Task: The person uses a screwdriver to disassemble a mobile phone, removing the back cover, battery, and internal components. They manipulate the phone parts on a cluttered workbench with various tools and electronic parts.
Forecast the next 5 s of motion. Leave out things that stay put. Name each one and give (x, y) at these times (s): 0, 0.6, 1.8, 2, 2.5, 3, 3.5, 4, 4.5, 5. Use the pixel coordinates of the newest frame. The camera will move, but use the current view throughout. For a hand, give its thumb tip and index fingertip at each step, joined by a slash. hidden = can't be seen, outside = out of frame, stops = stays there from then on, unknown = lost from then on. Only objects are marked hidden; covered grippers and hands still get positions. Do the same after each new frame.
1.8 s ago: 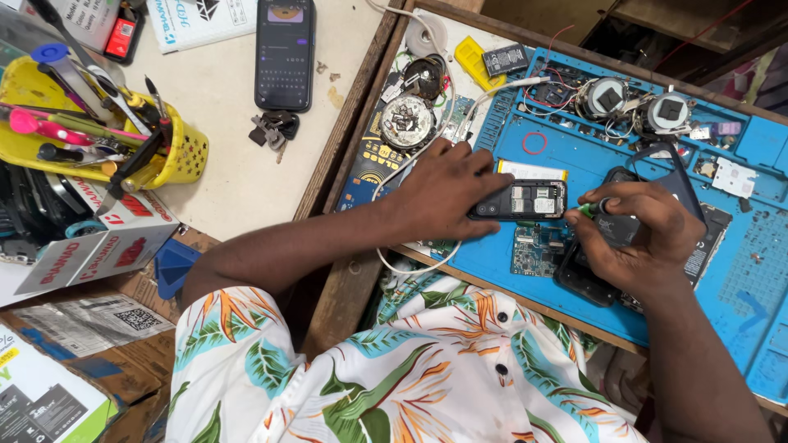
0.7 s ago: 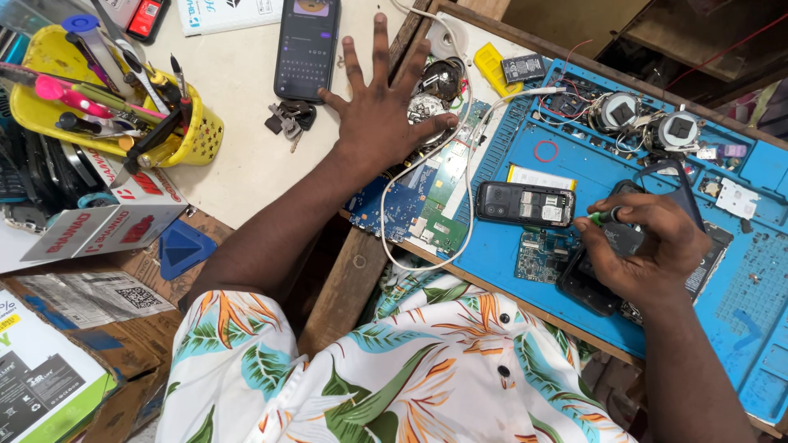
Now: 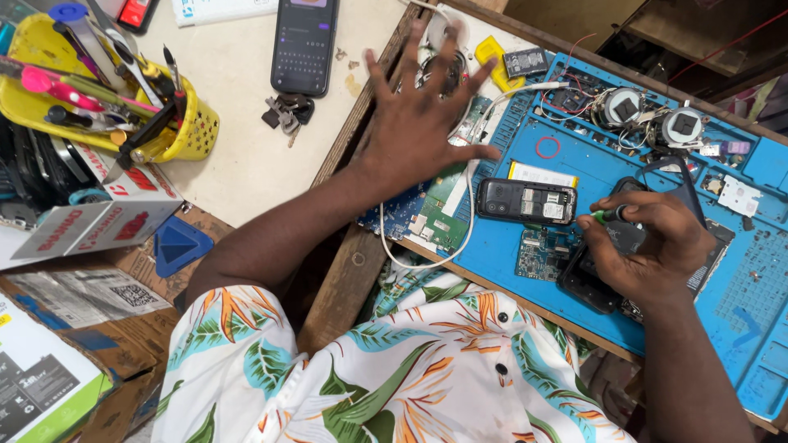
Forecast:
left hand: (497, 159)/(494, 63) (452, 107)/(419, 23) (506, 202)/(504, 141) (508, 231)/(523, 176) (523, 231)/(560, 189) (522, 234)/(555, 186) (525, 233)/(558, 185) (525, 230)/(558, 182) stops
right hand: (586, 217)/(633, 211) (588, 219)/(635, 209) (591, 219)/(639, 213) (590, 219)/(640, 213) (595, 221)/(643, 213) (593, 220)/(640, 216) (588, 239)/(636, 220) (601, 233)/(631, 219) (595, 221)/(637, 213) (595, 219)/(640, 211)

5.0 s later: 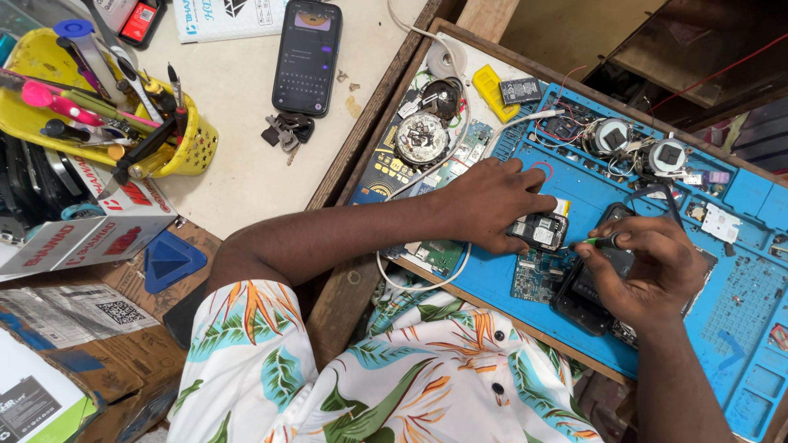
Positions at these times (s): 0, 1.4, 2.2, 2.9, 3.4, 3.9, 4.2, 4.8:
small black mobile phone with open back: (533, 228) (515, 222) (515, 222) (515, 222) (515, 222) (527, 228) stops
left hand: (517, 250)/(547, 207) (455, 117)/(426, 37) (455, 129)/(429, 47) (460, 129)/(430, 57) (489, 159)/(480, 90) (509, 256)/(550, 224) stops

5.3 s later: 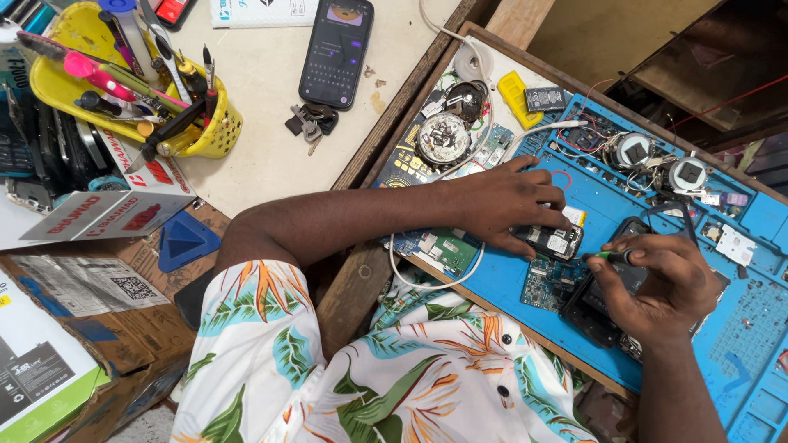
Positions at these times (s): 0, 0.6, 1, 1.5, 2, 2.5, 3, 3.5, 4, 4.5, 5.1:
green and black screwdriver: (611, 255) (608, 254) (607, 252) (606, 252) (606, 249) (605, 250) (605, 252) (607, 258) (600, 273) (601, 272) (606, 267)
left hand: (526, 262)/(567, 230) (523, 263)/(565, 229) (520, 185)/(531, 118) (473, 112)/(447, 42) (474, 122)/(453, 41) (474, 121)/(453, 40) (509, 158)/(510, 73) (547, 275)/(581, 232) (546, 268)/(572, 231) stops
right hand: (595, 256)/(641, 255) (596, 256)/(637, 254) (593, 254)/(636, 255) (594, 254)/(636, 252) (593, 252)/(634, 252) (594, 252)/(636, 252) (594, 255)/(634, 253) (594, 259)/(637, 257) (591, 278)/(628, 275) (595, 279)/(633, 272) (596, 270)/(641, 264)

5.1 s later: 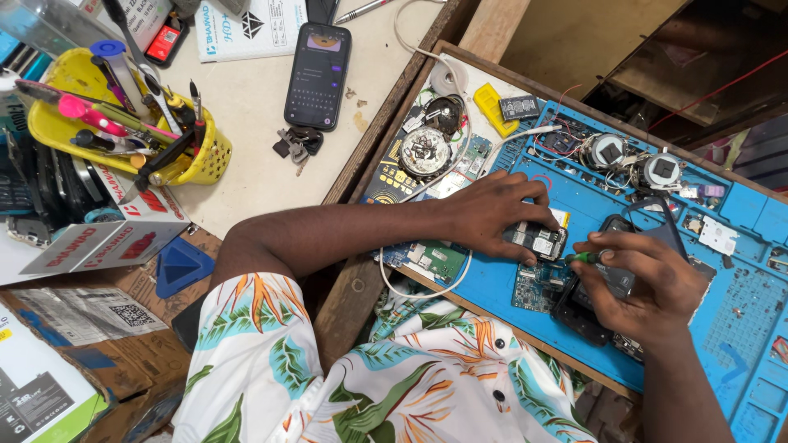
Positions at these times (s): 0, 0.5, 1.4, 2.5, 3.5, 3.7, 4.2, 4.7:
small black mobile phone with open back: (532, 237) (531, 238) (531, 238) (531, 236) (516, 231) stops
left hand: (531, 269)/(553, 229) (532, 270)/(553, 230) (530, 269)/(552, 230) (532, 268)/(553, 230) (497, 185)/(498, 117) (468, 121)/(446, 52) (459, 120)/(431, 46) (464, 121)/(437, 43)
right hand: (577, 262)/(616, 250) (570, 259)/(610, 253) (572, 272)/(611, 263) (576, 265)/(610, 263) (572, 266)/(603, 262) stops

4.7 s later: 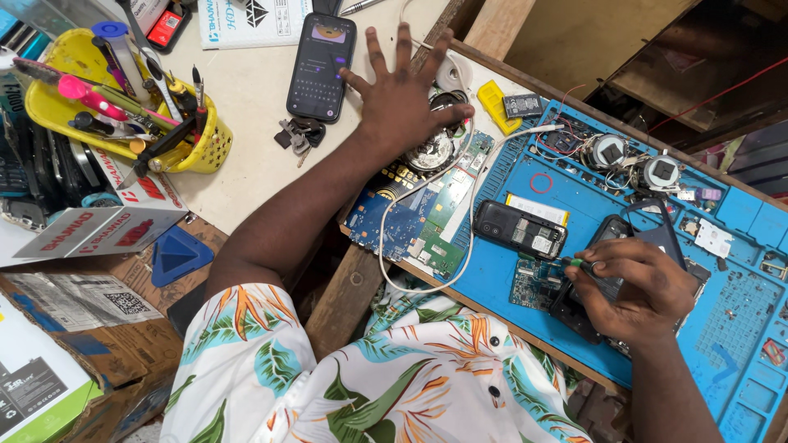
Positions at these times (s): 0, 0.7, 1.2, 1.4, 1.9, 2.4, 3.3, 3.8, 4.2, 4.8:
small black mobile phone with open back: (520, 230) (520, 230) (520, 230) (530, 234) (533, 238) (533, 240) (533, 239) (536, 241) (549, 232) (576, 209)
green and black screwdriver: (579, 261) (579, 262) (578, 261) (579, 258) (580, 263) (577, 264) (579, 265) (595, 255) (666, 234) (639, 251)
left hand: (470, 116)/(445, 34) (468, 115)/(436, 39) (503, 161)/(505, 84) (534, 251)/(558, 203) (538, 266)/(557, 227) (537, 268)/(557, 225) (537, 267)/(555, 225) (538, 268)/(558, 227) (545, 265)/(559, 216) (585, 233)/(563, 210)
right hand: (572, 269)/(602, 266) (572, 267)/(605, 266) (570, 266)/(603, 265) (570, 261)/(609, 260) (575, 283)/(613, 266) (595, 271)/(604, 267) (584, 275)/(610, 270) (579, 258)/(621, 257) (671, 243)/(725, 240) (635, 250)/(663, 256)

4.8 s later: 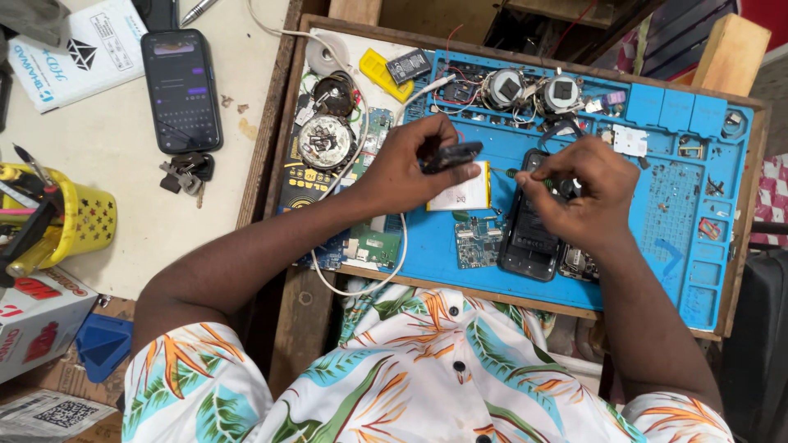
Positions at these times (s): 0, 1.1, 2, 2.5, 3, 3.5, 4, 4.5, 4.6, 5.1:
small black mobile phone with open back: (451, 156) (423, 186) (422, 186) (433, 190) (444, 204) (442, 205) (433, 203) (432, 186) (432, 187) (426, 180)
green and black screwdriver: (524, 176) (478, 196) (521, 195) (505, 197) (498, 208) (500, 207) (498, 208) (467, 186) (465, 188) (466, 192)
left hand: (473, 175)/(446, 159) (429, 125)/(450, 151) (427, 127)/(440, 165) (436, 137)/(454, 185) (447, 173)/(450, 210) (444, 185)/(454, 214) (433, 170)/(452, 207) (418, 113)/(430, 160) (425, 115)/(431, 160) (420, 110)/(430, 147)
right hand: (522, 175)/(545, 174) (495, 220)/(481, 195) (501, 190)/(498, 180) (517, 213)/(514, 190) (525, 234)/(505, 213) (550, 235)/(509, 209) (538, 232)/(507, 212) (479, 211)/(465, 184) (476, 208)/(464, 186) (473, 216)/(469, 190)

